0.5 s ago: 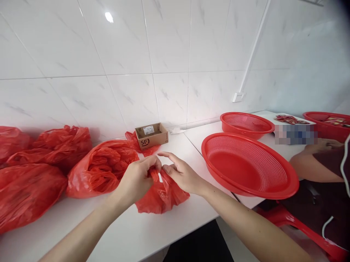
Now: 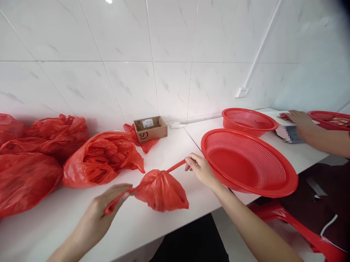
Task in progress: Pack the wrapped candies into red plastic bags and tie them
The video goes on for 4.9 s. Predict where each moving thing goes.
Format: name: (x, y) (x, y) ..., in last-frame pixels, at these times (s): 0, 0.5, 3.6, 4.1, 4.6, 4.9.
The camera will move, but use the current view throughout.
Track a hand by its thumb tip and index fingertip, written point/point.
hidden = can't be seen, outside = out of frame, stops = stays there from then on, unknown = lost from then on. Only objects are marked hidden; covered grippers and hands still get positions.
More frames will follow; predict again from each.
left hand: (134, 196)/(141, 192) (152, 183)/(157, 184) unknown
right hand: (183, 161)/(187, 169) (169, 172)/(169, 179) (182, 163)/(184, 164) stops

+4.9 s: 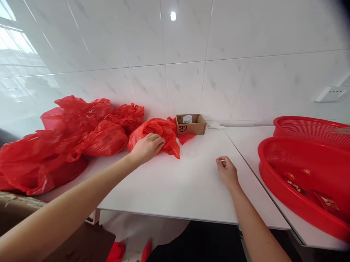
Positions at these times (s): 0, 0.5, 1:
empty red plastic bag: hidden (155, 132) (155, 110)
left hand: (162, 143)/(163, 143) (162, 141)/(160, 136) (153, 105)/(153, 111)

